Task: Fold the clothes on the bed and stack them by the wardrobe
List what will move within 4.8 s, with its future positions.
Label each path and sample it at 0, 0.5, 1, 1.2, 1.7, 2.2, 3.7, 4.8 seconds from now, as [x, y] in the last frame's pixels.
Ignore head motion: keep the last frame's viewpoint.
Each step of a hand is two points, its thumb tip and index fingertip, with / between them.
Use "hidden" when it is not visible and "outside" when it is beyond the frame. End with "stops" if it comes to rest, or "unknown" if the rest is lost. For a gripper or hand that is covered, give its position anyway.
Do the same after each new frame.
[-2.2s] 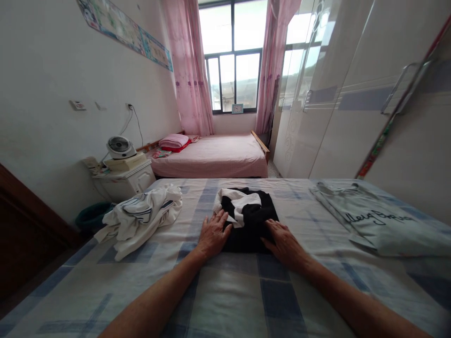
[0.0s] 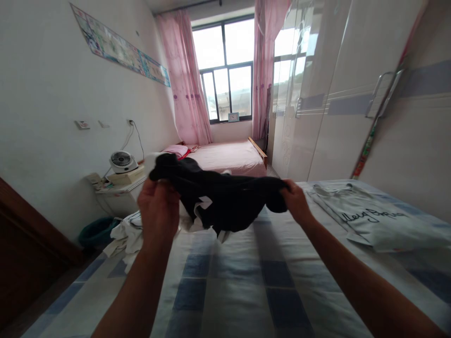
black polo shirt with white collar: [225, 197] [255, 238] [251, 235] [247, 223] [247, 168] [258, 249] [258, 244] [268, 240]
left hand: [173, 175]/[175, 174] [196, 206]/[195, 206] [191, 253]/[190, 256] [188, 219]/[186, 225] [181, 141]/[184, 146] [185, 264]/[190, 260] [208, 199]/[206, 207] [213, 185]/[210, 181]
right hand: [279, 187]/[275, 184] [283, 195]/[281, 189] [307, 257]/[302, 255] [306, 213]/[302, 211] [295, 134]/[291, 135] [326, 206]/[322, 205] [273, 196]/[276, 197] [282, 176]/[285, 170]

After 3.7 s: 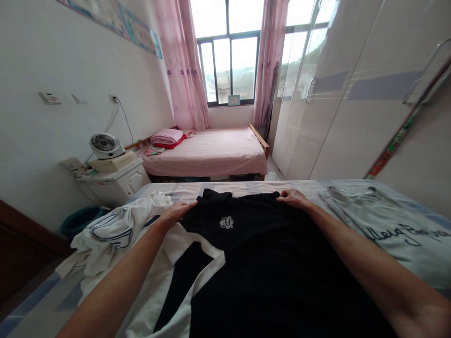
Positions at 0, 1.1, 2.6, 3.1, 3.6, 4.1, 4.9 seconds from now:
black polo shirt with white collar: [261, 268] [275, 270] [275, 270] [275, 270] [269, 270] [269, 267] [265, 257]
left hand: [199, 202]/[196, 211] [206, 183]/[203, 177] [155, 281]/[170, 263] [197, 218]/[192, 224] [188, 221]/[184, 225] [204, 211]/[197, 217] [199, 208]/[198, 211]
right hand: [278, 199]/[281, 199] [292, 176]/[296, 167] unknown

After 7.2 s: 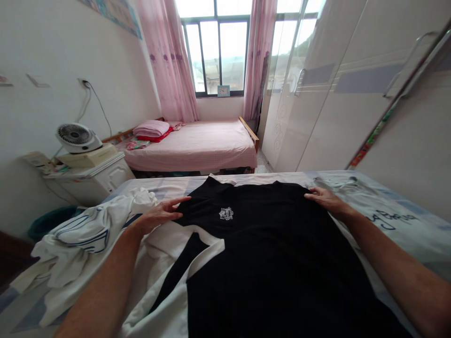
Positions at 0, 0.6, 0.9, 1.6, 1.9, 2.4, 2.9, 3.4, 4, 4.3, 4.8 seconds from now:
black polo shirt with white collar: [257, 258] [259, 254] [259, 255] [245, 196] [245, 135] [245, 208] [246, 209] [247, 210] [242, 210] stops
left hand: [184, 216]/[190, 200] [184, 208]/[190, 200] [181, 207]/[186, 199] [164, 130]/[166, 125] [141, 84]/[140, 76] [167, 244]/[175, 234] [169, 239]/[176, 223] [175, 226]/[182, 216] [275, 252]/[276, 229] unknown

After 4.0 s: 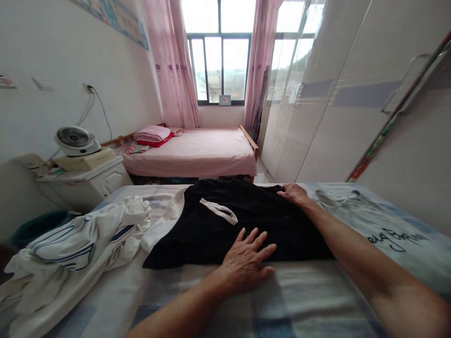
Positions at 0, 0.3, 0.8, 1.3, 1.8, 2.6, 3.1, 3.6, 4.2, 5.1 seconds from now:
right hand: [279, 192]/[282, 192] [282, 185]/[282, 187] [281, 182]/[281, 182] [256, 182]/[255, 184] [231, 187]/[228, 180] [237, 197]/[237, 190] [293, 215]/[286, 204] [290, 236]/[294, 221] [293, 235]/[297, 222] [231, 224]/[230, 220]

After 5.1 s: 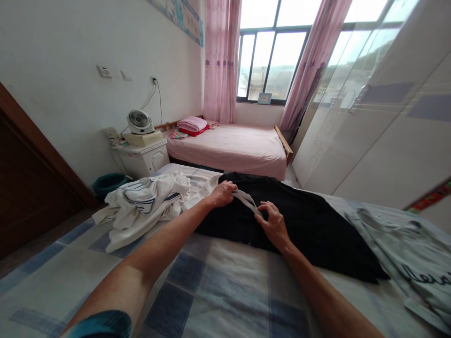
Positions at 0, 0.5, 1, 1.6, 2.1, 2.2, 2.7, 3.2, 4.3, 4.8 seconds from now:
black polo shirt with white collar: [275, 216] [277, 217] [279, 219] [277, 217] [272, 216] [272, 216] [272, 216] [272, 217] [266, 219] [264, 220]
left hand: [230, 196]/[237, 194] [220, 204]/[227, 205] [213, 210]/[225, 211] [239, 215]/[244, 212] [238, 216]/[244, 215] [238, 216]/[244, 215] [241, 213]/[244, 216] [249, 225]/[243, 212] [221, 173]/[220, 178] [226, 174]/[227, 176]
right hand: [258, 214]/[257, 212] [261, 219]/[257, 218] [262, 219]/[255, 219] [254, 220]/[249, 208] [251, 221]/[246, 213] [251, 220]/[247, 214] [250, 219]/[246, 215] [256, 216]/[251, 213] [328, 195]/[325, 194] [319, 191]/[318, 193]

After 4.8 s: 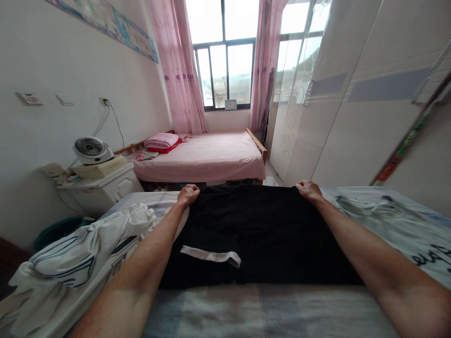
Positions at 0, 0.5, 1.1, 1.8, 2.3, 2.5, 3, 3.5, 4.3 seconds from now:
black polo shirt with white collar: [250, 235] [254, 234] [257, 248] [258, 244] [254, 243] [254, 243] [256, 244] [258, 246] [259, 250]
left hand: [198, 192]/[200, 193] [185, 195]/[186, 195] [174, 215]/[176, 216] [187, 211]/[188, 216] [186, 210]/[186, 215] [200, 212]/[202, 210] [213, 235]/[214, 220] [205, 234]/[205, 224] [176, 272]/[190, 271]
right hand: [297, 186]/[296, 188] [320, 183]/[315, 186] [334, 218]/[332, 222] [321, 208]/[321, 213] [324, 201]/[321, 205] [318, 218]/[321, 208] [338, 236]/[330, 221] [302, 232]/[297, 232] [268, 332]/outside

